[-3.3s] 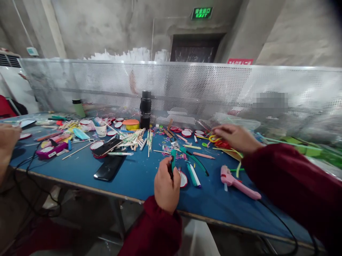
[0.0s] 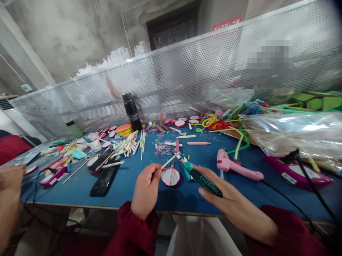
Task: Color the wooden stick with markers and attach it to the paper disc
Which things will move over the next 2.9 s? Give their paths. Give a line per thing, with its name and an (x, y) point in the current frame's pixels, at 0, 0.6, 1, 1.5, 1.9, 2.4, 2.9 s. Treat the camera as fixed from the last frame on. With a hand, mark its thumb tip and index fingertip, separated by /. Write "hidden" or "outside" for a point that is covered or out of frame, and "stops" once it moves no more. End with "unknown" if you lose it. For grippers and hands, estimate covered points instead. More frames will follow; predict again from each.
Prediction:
green-handled cutting pliers: (196, 174) (192, 190) (197, 204) (198, 206) (197, 199) (192, 182) (190, 179)
thin wooden stick: (168, 162) (172, 170) (178, 185) (181, 189) (179, 182) (174, 165) (172, 161)
left hand: (161, 168)/(165, 172) (176, 173)/(174, 182) (184, 193)/(183, 181) (186, 197)/(186, 180) (184, 189)/(184, 178) (172, 169)/(175, 165) (169, 164)/(173, 164)
right hand: (196, 186)/(188, 165) (196, 203)/(188, 173) (202, 214)/(191, 181) (202, 210)/(194, 179) (201, 207)/(195, 177) (198, 195)/(187, 174) (197, 192)/(185, 174)

